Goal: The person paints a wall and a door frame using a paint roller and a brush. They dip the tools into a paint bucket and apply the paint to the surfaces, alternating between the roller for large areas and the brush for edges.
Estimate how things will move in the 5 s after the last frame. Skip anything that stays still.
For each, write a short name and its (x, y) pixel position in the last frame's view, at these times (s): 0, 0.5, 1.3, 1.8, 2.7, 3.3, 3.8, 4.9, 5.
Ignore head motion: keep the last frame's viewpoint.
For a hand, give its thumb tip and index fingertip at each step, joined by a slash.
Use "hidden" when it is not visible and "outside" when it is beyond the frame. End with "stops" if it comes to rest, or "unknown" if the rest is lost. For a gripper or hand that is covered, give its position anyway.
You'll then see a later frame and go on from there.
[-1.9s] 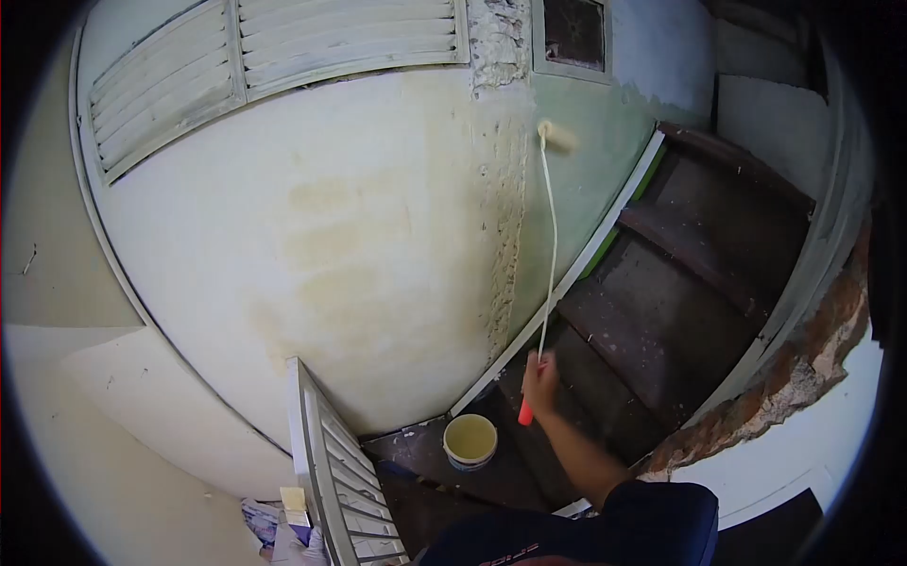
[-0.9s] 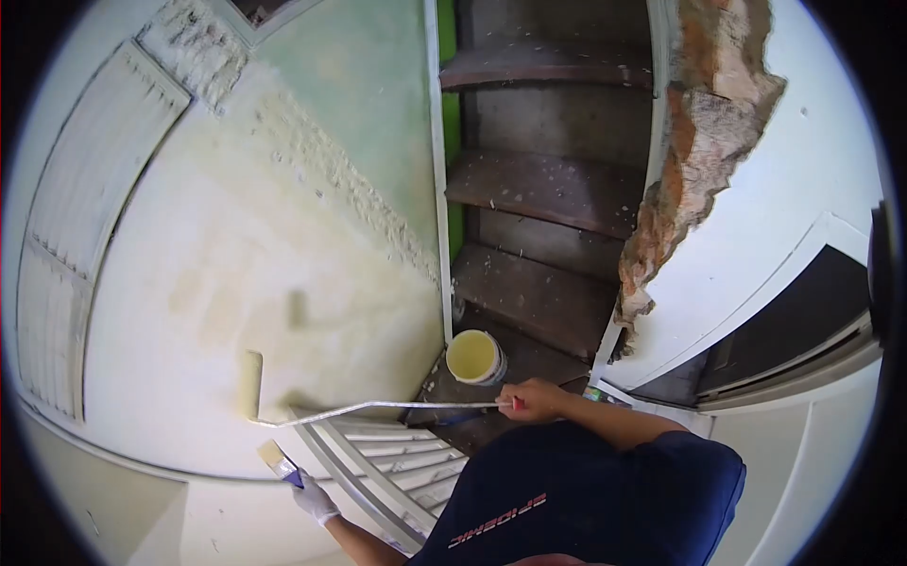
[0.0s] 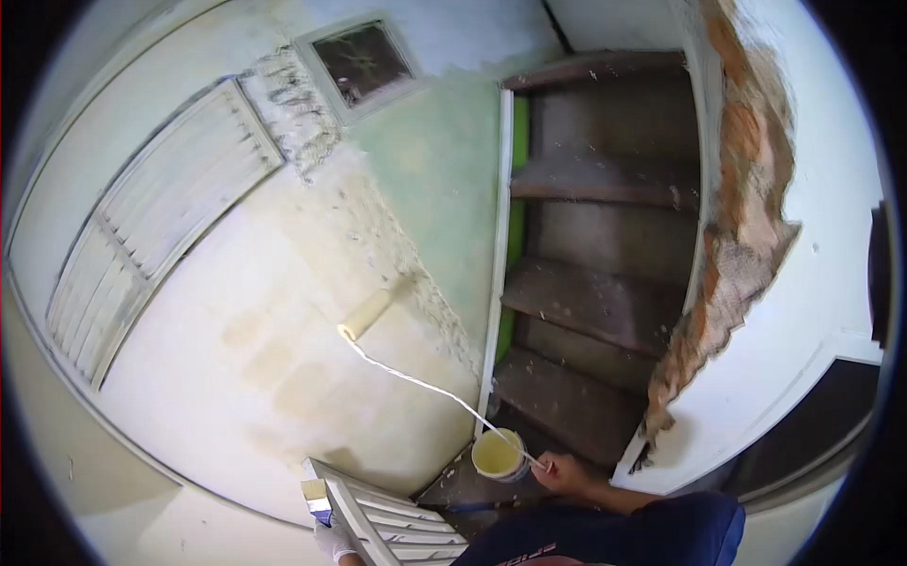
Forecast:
long paint roller with red handle: (439, 391) (455, 373) (532, 341) (549, 342) (522, 292) (525, 251) (523, 236) (482, 207) (486, 213)
paint brush with blue handle: (319, 502) (313, 505) (314, 502) (314, 504) (321, 509) (312, 500) (308, 504) (472, 276) (497, 289)
left hand: (331, 516)/(322, 518) (327, 517)/(325, 526) (325, 509)/(331, 521) (322, 513)/(331, 523) (327, 515)/(333, 522) (319, 478)/(319, 485) (339, 480)/(338, 483) (443, 321)/(449, 304) (454, 327)/(462, 314)
right hand: (534, 473)/(539, 468) (540, 456)/(547, 457) (539, 445)/(543, 451) (570, 470)/(579, 480) (536, 420)/(544, 431) (541, 360)/(547, 377) (532, 333)/(537, 348) (471, 326)/(470, 339) (470, 328)/(471, 342)

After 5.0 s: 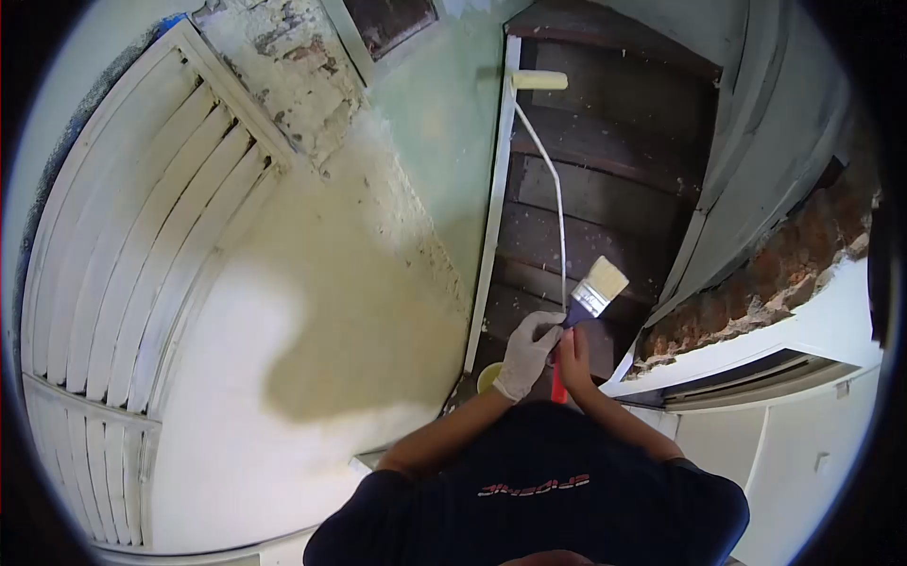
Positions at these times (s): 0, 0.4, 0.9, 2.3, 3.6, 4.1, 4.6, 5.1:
long paint roller with red handle: (560, 209) (556, 193) (539, 156) (441, 169) (440, 240) (509, 236) (558, 224) (591, 212)
paint brush with blue handle: (592, 296) (593, 276) (589, 267) (602, 286) (602, 308) (586, 340) (576, 312) (579, 310)
left hand: (556, 332)/(557, 317) (563, 320)/(567, 305) (550, 347)/(545, 313) (495, 351)/(484, 344) (478, 379)/(469, 381) (498, 377)/(490, 371) (539, 365)/(533, 363) (562, 371)/(557, 359)
right hand: (565, 328)/(561, 336) (565, 311)/(557, 332) (554, 301)/(546, 298) (580, 310)/(574, 331) (584, 321)/(583, 334) (577, 350)/(580, 346) (557, 333)/(554, 336) (556, 328)/(555, 338)

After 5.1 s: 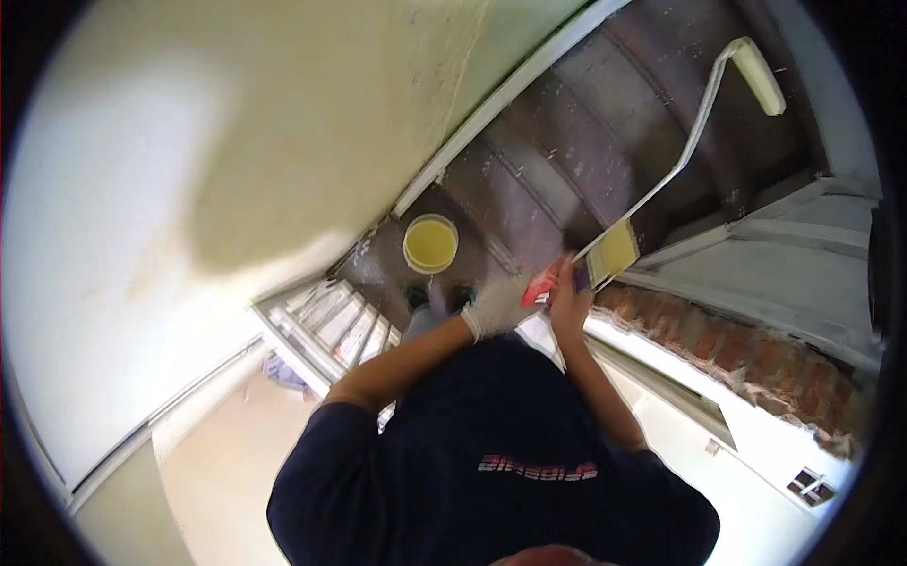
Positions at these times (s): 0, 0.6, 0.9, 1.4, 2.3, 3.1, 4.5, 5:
long paint roller with red handle: (675, 171) (700, 218) (711, 227) (713, 249) (702, 259) (763, 236) (791, 198) (805, 214)
paint brush with blue handle: (601, 260) (624, 296) (628, 303) (626, 309) (624, 320) (691, 318) (756, 280) (761, 292)
small paint bucket: (431, 243) (431, 243) (431, 243) (431, 243) (430, 244) (421, 227) (672, 132) (680, 151)
left hand: (542, 309)/(538, 288) (445, 297)/(446, 294) (443, 290)/(442, 289) (451, 274)/(446, 271) (435, 243)/(435, 249) (443, 203)/(445, 210) (715, 142)/(700, 144) (712, 164)/(703, 162)
right hand: (567, 264)/(556, 273) (597, 286)/(586, 297) (601, 288)/(589, 306) (601, 293)/(591, 303) (604, 306)/(593, 317) (671, 318)/(661, 326) (749, 290)/(743, 298) (754, 296)/(744, 293)

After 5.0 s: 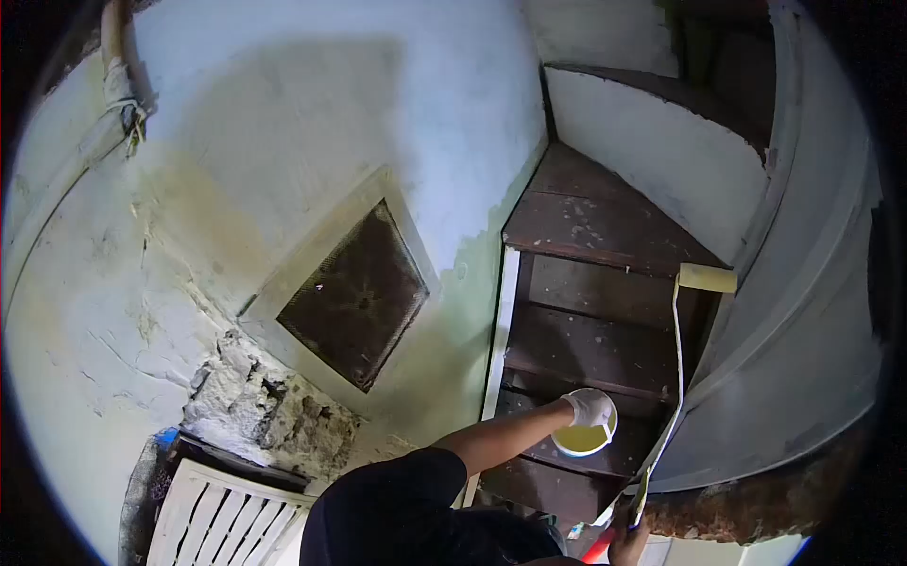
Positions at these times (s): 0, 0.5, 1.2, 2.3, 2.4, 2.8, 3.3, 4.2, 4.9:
long paint roller with red handle: (680, 399) (695, 393) (701, 396) (636, 307) (622, 295) (555, 322) (548, 426) (569, 455) (591, 451)
paint brush with blue handle: (639, 502) (654, 496) (655, 500) (604, 420) (584, 408) (579, 425) (614, 504) (618, 539) (617, 559)
small paint bucket: (582, 424) (586, 420) (614, 424) stops
left hand: (603, 420)/(601, 419) (605, 418)/(601, 417) (628, 433)/(625, 433) (574, 474)/(581, 454) (564, 459)/(566, 436) (494, 457)/(490, 445) (456, 511)/(448, 506) (519, 481)/(513, 491) (565, 467)/(563, 477)
right hand: (624, 515)/(622, 513) (640, 512)/(643, 506) (639, 507)/(636, 509) (583, 434)/(583, 437) (563, 426)/(566, 423) (570, 444)/(574, 449) (605, 514)/(603, 520) (609, 543)/(604, 551) (606, 565)/outside

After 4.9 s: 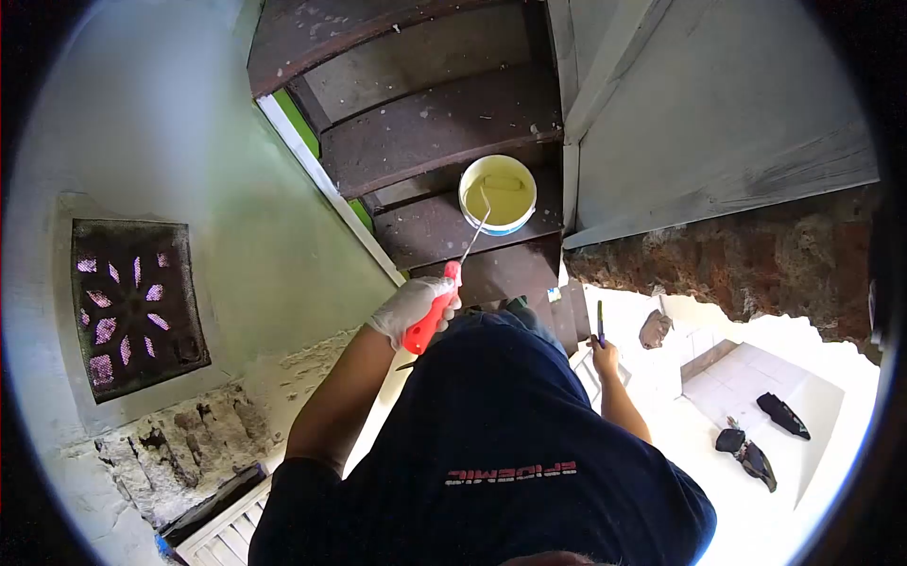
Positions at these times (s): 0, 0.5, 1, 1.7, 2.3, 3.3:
long paint roller with red handle: (469, 249) (461, 249) (448, 265) (431, 279) (429, 273) hidden
paint brush with blue handle: (599, 325) (595, 326) (589, 316) (584, 305) hidden hidden
left hand: (450, 285)/(458, 295) (429, 291)/(438, 304) (412, 351)/(401, 330) (391, 351)/(392, 338) (377, 326)/(385, 327) unknown
right hand: (592, 338)/(590, 343) (588, 338)/(588, 347) (583, 328)/(586, 335) (579, 319)/(578, 327) (579, 272)/(578, 279) unknown

